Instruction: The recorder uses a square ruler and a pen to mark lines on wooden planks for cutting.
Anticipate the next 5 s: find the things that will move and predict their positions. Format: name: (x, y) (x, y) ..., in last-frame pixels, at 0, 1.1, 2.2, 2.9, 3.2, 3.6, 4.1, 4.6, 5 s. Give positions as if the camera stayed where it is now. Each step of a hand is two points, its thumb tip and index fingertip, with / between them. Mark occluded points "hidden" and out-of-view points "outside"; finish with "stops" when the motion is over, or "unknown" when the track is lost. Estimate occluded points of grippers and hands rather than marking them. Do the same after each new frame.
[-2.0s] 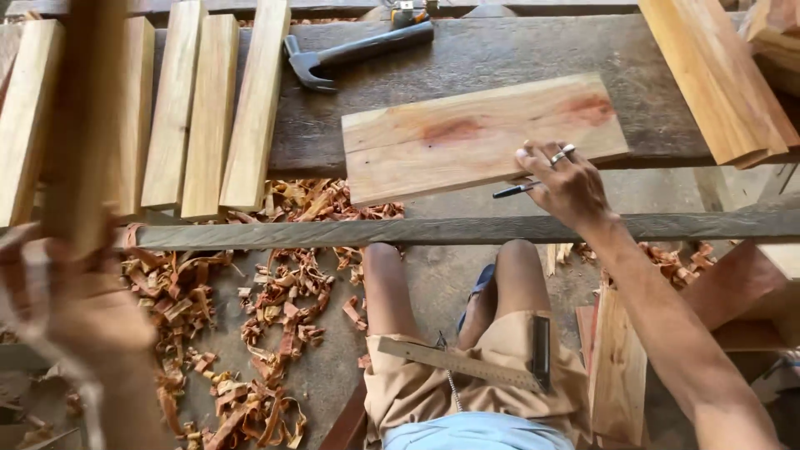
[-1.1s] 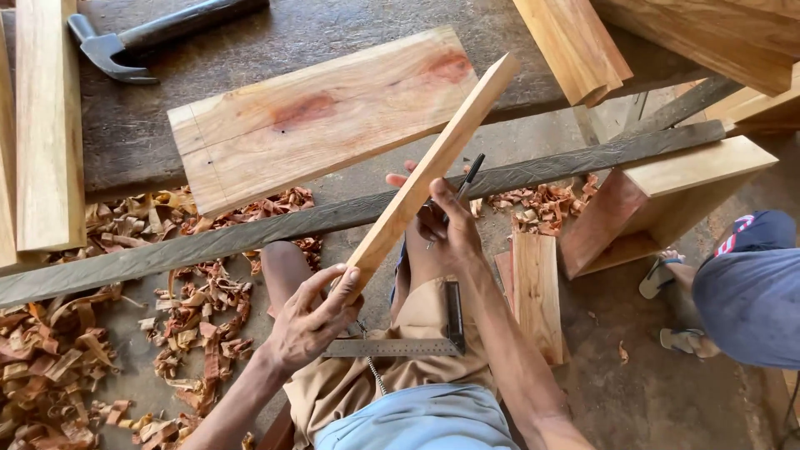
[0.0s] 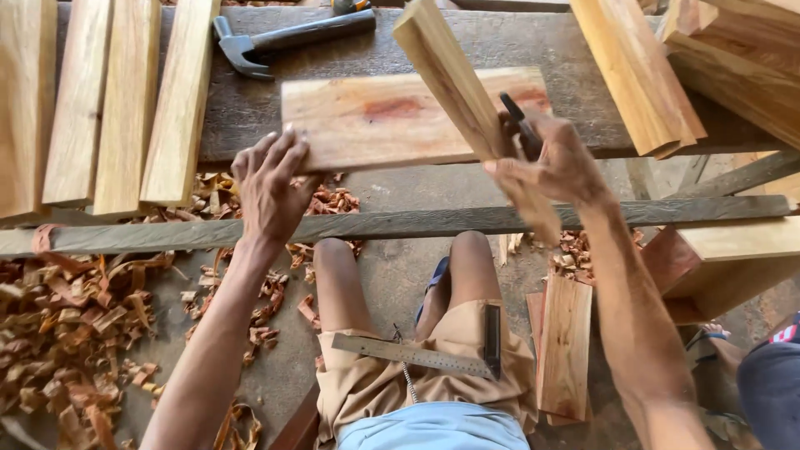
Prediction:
wide wooden board with red knots: (412, 119) (424, 85) (437, 109) (515, 10) (364, 43) (382, 118) (463, 102) (442, 84) (442, 84)
narrow wooden strip: (475, 119) (424, 125) (706, 159) outside (742, 219) (663, 232) (626, 159) (434, 117) (438, 120)
pen with black cap: (519, 122) (575, 129) (730, 270) (748, 371) (707, 343) (660, 321) (693, 264) (512, 94) (594, 127)
left hand: (328, 179)/(304, 140) (298, 140)/(293, 129) (524, 155)/(548, 104) (538, 70)/(546, 35) (434, 83)/(433, 50) (346, 91)/(335, 59) (335, 99)/(323, 66) (295, 143)/(281, 101) (302, 137)/(305, 120)
right hand: (493, 167)/(501, 135) (558, 142)/(568, 141) (653, 262)/(684, 255) (683, 333)/(704, 331) (650, 324)/(677, 319) (615, 300)/(639, 296) (631, 254)/(671, 235) (511, 131)/(520, 90) (565, 148)/(580, 128)

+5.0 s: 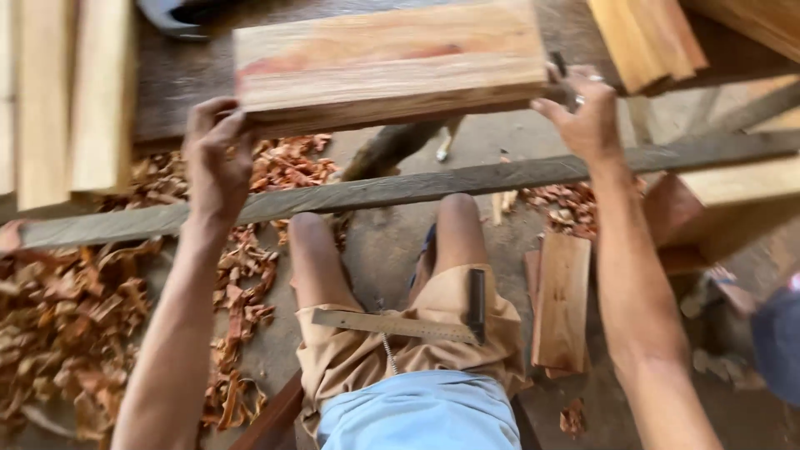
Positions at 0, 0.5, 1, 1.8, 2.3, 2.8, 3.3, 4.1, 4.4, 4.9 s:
narrow wooden strip: (394, 90) (380, 82) (379, 92) (399, 91) (391, 90) (386, 96) (351, 88) stops
pen with black cap: (562, 77) (547, 56) (558, 96) (564, 109) (568, 110) (559, 113) (554, 176) (561, 308) (589, 261) (472, 244)
metal square ruler with black handle: (419, 328) (419, 328) (419, 328) (419, 328) (419, 328) (419, 328) (419, 328) (545, 340) (550, 270) (527, 89)
left hand: (250, 128)/(248, 108) (242, 120)/(239, 113) (225, 123)/(226, 106) (236, 129)/(232, 112) (236, 124)/(233, 116) (233, 129)/(233, 119) (279, 123)/(244, 94) (448, 182)/(461, 147) (470, 287)/(496, 253) (471, 82)/(465, 77)
right hand: (535, 103)/(549, 80) (531, 74)/(540, 87) (528, 101)/(531, 100) (539, 110)/(538, 106) (533, 102)/(537, 103) (530, 106)/(532, 107) (537, 159)/(532, 161) (540, 311)/(534, 295) (584, 247)/(558, 243) (478, 254)/(464, 261)

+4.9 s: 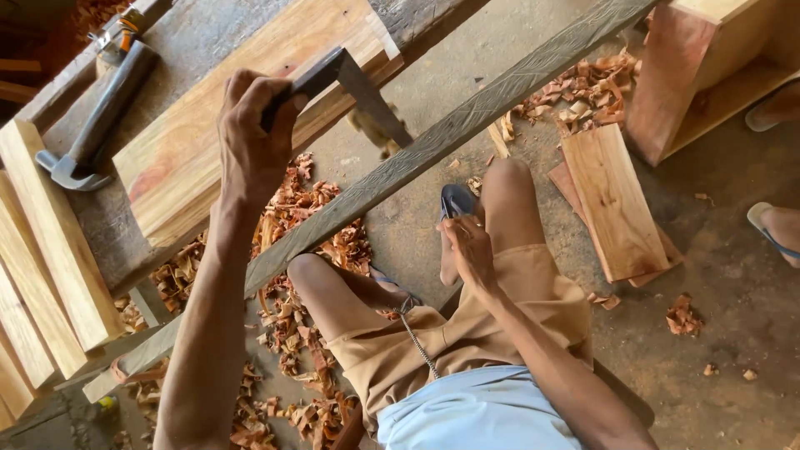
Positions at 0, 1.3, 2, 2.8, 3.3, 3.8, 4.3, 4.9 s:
pen with black cap: (446, 215) (445, 127) (422, 103) (455, 163) (443, 150) (424, 139) (403, 117) (399, 116)
metal square ruler with black handle: (348, 72) (358, 76) (354, 75) (340, 87) stops
left hand: (300, 97)/(291, 97) (313, 104)/(304, 95) (310, 103)/(302, 94) (295, 113)/(289, 109) (296, 116)/(287, 110) stops
right hand: (454, 223)/(449, 233) (462, 148)/(460, 136) (441, 123)/(438, 110) (477, 176)/(474, 177) (457, 172)/(457, 164) (438, 162)/(438, 152) (418, 143)/(419, 129) (412, 139)/(414, 123)

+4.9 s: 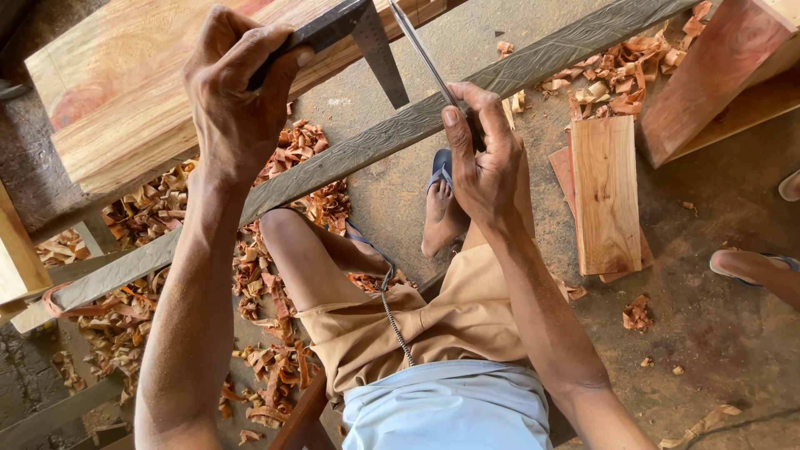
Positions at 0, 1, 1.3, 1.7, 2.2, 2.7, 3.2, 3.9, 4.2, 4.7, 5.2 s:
pen with black cap: (436, 75) (427, 74) (444, 115) (473, 137) (477, 137) (459, 130) (448, 121) (419, 83) (416, 81) (423, 110) (460, 151)
metal square ruler with black handle: (368, 24) (368, 24) (363, 23) (351, 31) (347, 35) (345, 38) (343, 39) (345, 41) (345, 42) (346, 41) (310, 57)
left hand: (302, 58)/(290, 40) (301, 54)/(290, 39) (299, 53)/(288, 38) (279, 57)/(275, 55) (277, 62)/(268, 52) (276, 65)/(265, 60) (278, 68)/(265, 56) (278, 69)/(267, 59) (279, 71)/(269, 58) (274, 72)/(270, 56) (245, 87)/(235, 75)
right hand: (449, 111)/(453, 88) (445, 111)/(447, 91) (453, 140)/(455, 129) (484, 162)/(487, 156) (482, 162)/(485, 155) (472, 160)/(471, 144) (458, 153)/(459, 133) (436, 120)/(435, 100) (429, 113)/(432, 89) (438, 130)/(436, 122) (468, 169)/(474, 165)

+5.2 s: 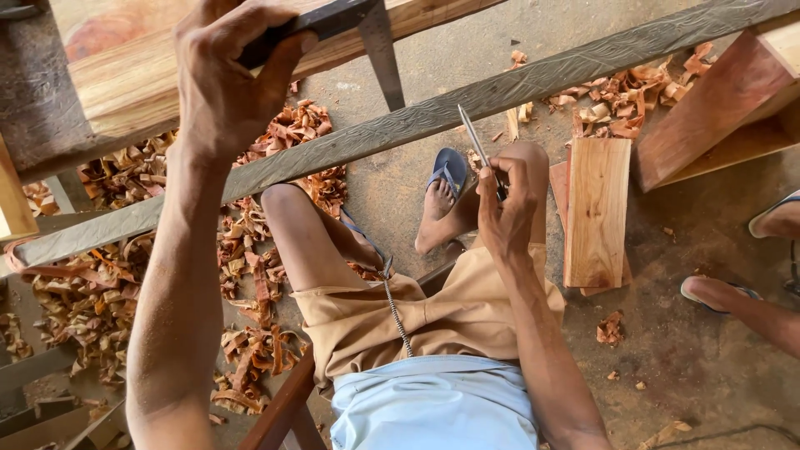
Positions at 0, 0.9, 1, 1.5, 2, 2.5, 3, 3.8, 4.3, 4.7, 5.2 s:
pen with black cap: (480, 149) (460, 147) (457, 143) (445, 116) (437, 104) (422, 97) (461, 138) (465, 148) (454, 138) (447, 129) (440, 118)
metal square ruler with black handle: (374, 22) (371, 31) (370, 31) (368, 34) (368, 34) (364, 34) (347, 37) (363, 35) stops
left hand: (302, 39)/(296, 25) (301, 55)/(293, 33) (301, 53)/(291, 33) (302, 52)/(291, 34) (300, 53)/(288, 32) (301, 51)/(289, 33) (270, 57)/(266, 37) (298, 54)/(287, 34) stops
right hand: (487, 167)/(490, 165) (464, 170)/(466, 157) (462, 167)/(464, 154) (453, 146)/(454, 133) (444, 134)/(446, 120) (431, 123)/(430, 108) (460, 157)/(467, 148) (468, 167)/(474, 157) (461, 163)/(461, 149) (454, 157)/(453, 144) (446, 148)/(445, 136)

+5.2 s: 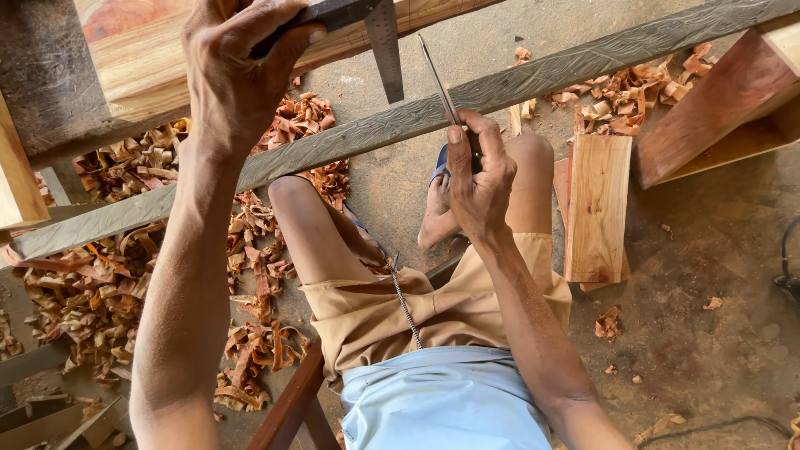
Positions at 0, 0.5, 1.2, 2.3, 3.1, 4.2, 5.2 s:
pen with black cap: (449, 103) (438, 80) (437, 114) (425, 118) (406, 95) (423, 142) (406, 110)
metal square ruler with black handle: (379, 18) (377, 18) (372, 19) (335, 36) (333, 36) (323, 40) (326, 37)
left hand: (314, 36)/(302, 11) (313, 39)/(301, 16) (308, 34)/(300, 9) (273, 55)/(256, 30) (271, 54)/(254, 31) (254, 62)/(241, 40) (260, 58)/(242, 36)
right hand: (455, 132)/(453, 121) (444, 109)/(445, 94) (442, 136)/(441, 129) (430, 145)/(429, 136) (412, 121)/(412, 112) (430, 159)/(435, 156) (408, 137)/(414, 122)

